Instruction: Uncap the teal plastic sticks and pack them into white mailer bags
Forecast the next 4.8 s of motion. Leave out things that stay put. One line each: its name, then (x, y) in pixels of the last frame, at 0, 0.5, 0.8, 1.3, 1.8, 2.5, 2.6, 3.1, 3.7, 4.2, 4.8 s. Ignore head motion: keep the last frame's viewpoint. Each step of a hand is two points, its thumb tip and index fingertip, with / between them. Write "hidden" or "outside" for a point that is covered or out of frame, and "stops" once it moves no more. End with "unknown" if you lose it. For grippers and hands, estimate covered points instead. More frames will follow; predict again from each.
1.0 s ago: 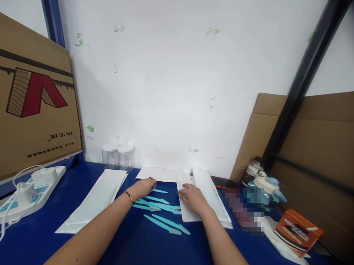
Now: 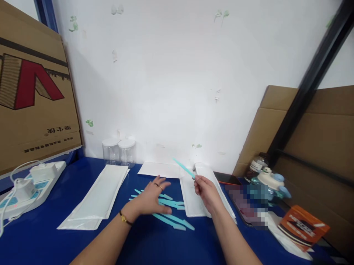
bunch of teal plastic sticks: (165, 206) (154, 193) (155, 191) stops
teal plastic stick: (184, 169) (175, 176) (178, 174) (161, 206) (153, 200) (163, 216) (158, 212) stops
teal plastic stick: hidden hidden hidden hidden hidden (155, 195) (154, 195) (164, 196) (154, 199) (162, 208) (157, 208)
clear plastic cap: hidden hidden hidden hidden (177, 207) (175, 222) stops
clear plastic cap: hidden hidden hidden hidden hidden hidden hidden hidden (179, 201) (176, 217) (176, 217)
left hand: (171, 210)/(172, 182) (172, 201)/(174, 187) (174, 191)/(173, 182) (170, 203)/(164, 210) (156, 199)/(153, 207) (159, 220)/(161, 219) (159, 217)/(161, 216) (166, 196)/(167, 193) (153, 203)/(152, 205) (160, 210)/(159, 207) (164, 191)/(164, 191)
right hand: (196, 177)/(195, 181) (188, 182)/(186, 186) (191, 180)/(190, 184) (176, 201)/(176, 203) (178, 210)/(177, 211) (177, 198)/(174, 197) (176, 196)/(174, 197) (175, 197)/(176, 199) (178, 206)/(178, 207) (180, 200)/(179, 201) (181, 196)/(179, 196)

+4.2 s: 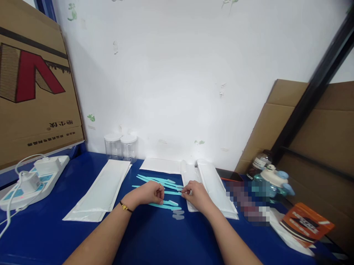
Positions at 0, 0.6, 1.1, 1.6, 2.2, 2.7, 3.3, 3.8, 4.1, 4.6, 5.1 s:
teal plastic stick: hidden (168, 187) (159, 197) (159, 198) (159, 198) hidden hidden hidden hidden hidden hidden
teal plastic stick: hidden hidden hidden (153, 187) (166, 189) (157, 195) (157, 196) hidden hidden hidden hidden
teal plastic stick: hidden hidden hidden hidden hidden hidden (164, 184) (167, 182) (166, 194) (160, 214) (160, 215)
clear plastic cap: hidden (183, 191) (181, 215) (183, 221) (183, 221) (183, 221) (183, 221) (183, 221) (183, 221) hidden hidden
clear plastic cap: hidden hidden hidden hidden (176, 192) (189, 226) (188, 225) (188, 225) (188, 225) hidden hidden
clear plastic cap: hidden hidden hidden hidden hidden hidden hidden (183, 186) (188, 197) (192, 225) (193, 226)
left hand: (162, 205)/(161, 202) (166, 186)/(166, 186) (154, 194)/(152, 197) (150, 190)/(151, 187) (165, 187)/(164, 190) (153, 194)/(154, 197) (160, 185)/(160, 184) (160, 180)/(158, 184) (156, 193)/(153, 194) (145, 209)/(145, 208) (147, 189)/(147, 187)
right hand: (182, 195)/(182, 196) (183, 191)/(181, 192) (184, 214)/(184, 212) (180, 206)/(184, 208) (176, 192)/(176, 195) (193, 227)/(195, 224) (188, 192)/(188, 193) (184, 188)/(183, 190) (192, 198)/(194, 203) (196, 226)/(199, 227) (196, 221)/(193, 212)

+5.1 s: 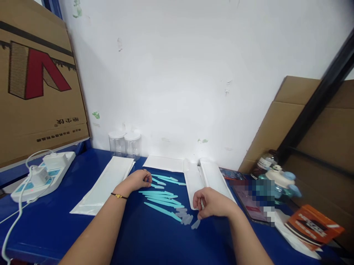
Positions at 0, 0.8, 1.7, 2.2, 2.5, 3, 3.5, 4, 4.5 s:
teal plastic stick: (152, 183) (169, 189) (163, 199) hidden hidden hidden hidden hidden hidden
teal plastic stick: hidden hidden (154, 179) (156, 177) (172, 186) (164, 196) hidden hidden hidden
teal plastic stick: hidden hidden hidden hidden hidden (169, 181) (169, 180) (171, 180) (163, 196)
clear plastic cap: hidden (184, 189) (197, 219) (197, 221) hidden hidden hidden hidden hidden
clear plastic cap: hidden hidden hidden hidden (184, 188) (200, 225) (201, 221) (201, 221) hidden
clear plastic cap: hidden hidden hidden hidden hidden hidden hidden (184, 181) (206, 225)
left hand: (150, 185)/(150, 184) (170, 187)/(167, 192) (154, 182)/(157, 179) (155, 176)/(154, 180) (173, 184)/(171, 188) (161, 195)/(161, 196) (162, 182)/(165, 179) (170, 181)/(170, 182) (161, 202)/(160, 199)
right hand: (199, 218)/(196, 209) (183, 188)/(186, 196) (199, 217)/(201, 214) (191, 188)/(192, 191) (183, 187)/(183, 189) (204, 225)/(205, 223) (184, 187)/(183, 186) (186, 182)/(184, 184) (210, 224)/(210, 221)

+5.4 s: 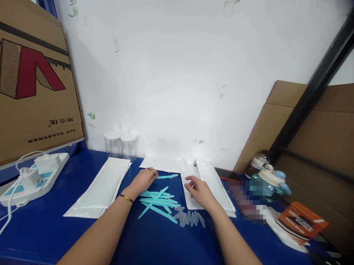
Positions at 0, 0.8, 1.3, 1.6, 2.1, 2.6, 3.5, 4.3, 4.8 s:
teal plastic stick: (163, 177) (166, 191) (162, 197) hidden hidden hidden hidden hidden hidden
teal plastic stick: hidden hidden hidden hidden (169, 204) (169, 202) (170, 201) (164, 183) (168, 180)
clear plastic cap: hidden (208, 222) (201, 229) (201, 229) hidden hidden hidden hidden hidden
clear plastic cap: hidden hidden hidden hidden (197, 228) (192, 224) (185, 203) hidden hidden
left hand: (156, 176)/(157, 180) (157, 187)/(156, 190) (158, 201)/(160, 198) (162, 214)/(164, 205) (163, 212)/(163, 209) (164, 208)/(163, 205) (165, 203)/(166, 202) (162, 182)/(162, 182) (161, 196)/(158, 195)
right hand: (186, 184)/(185, 181) (208, 215)/(208, 214) (203, 206)/(202, 206) (202, 212)/(199, 211) (203, 231)/(198, 225) (198, 231)/(194, 222) (189, 205)/(187, 206) (203, 213)/(197, 211) (206, 224)/(199, 220)

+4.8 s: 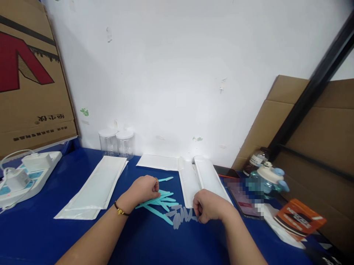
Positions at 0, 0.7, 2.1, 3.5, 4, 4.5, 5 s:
teal plastic stick: (160, 194) (160, 185) (165, 183) (167, 179) (168, 181) stops
clear plastic cap: (196, 219) (190, 194) (183, 186) (183, 184) (182, 182) (183, 182) (180, 182)
left hand: (157, 196)/(155, 194) (162, 184)/(160, 187) (164, 185)/(164, 184) (163, 184)/(165, 186) (168, 183)/(172, 181) (166, 184)/(171, 180) (166, 185)/(170, 183)
right hand: (204, 222)/(197, 218) (190, 201)/(189, 201) (183, 192)/(183, 191) (188, 182)/(186, 184) (187, 178)/(185, 180) (188, 178)/(186, 179) (183, 188)/(180, 187)

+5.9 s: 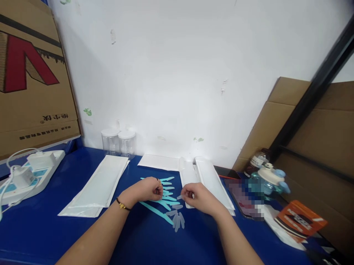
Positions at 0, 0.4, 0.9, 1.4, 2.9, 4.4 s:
teal plastic stick: hidden (162, 205) (161, 206) (162, 188) (161, 180) hidden
clear plastic cap: (180, 197) (179, 195) (179, 194) (179, 193) (184, 183) (180, 184)
left hand: (160, 200)/(160, 199) (157, 208)/(160, 204) (156, 208)/(159, 205) (162, 192)/(163, 191) (160, 178)/(159, 180) (163, 182)/(164, 184)
right hand: (186, 198)/(184, 200) (184, 196)/(182, 198) (184, 193)/(180, 194) (184, 193)/(182, 194) (183, 186)/(182, 185) (184, 182)/(183, 183)

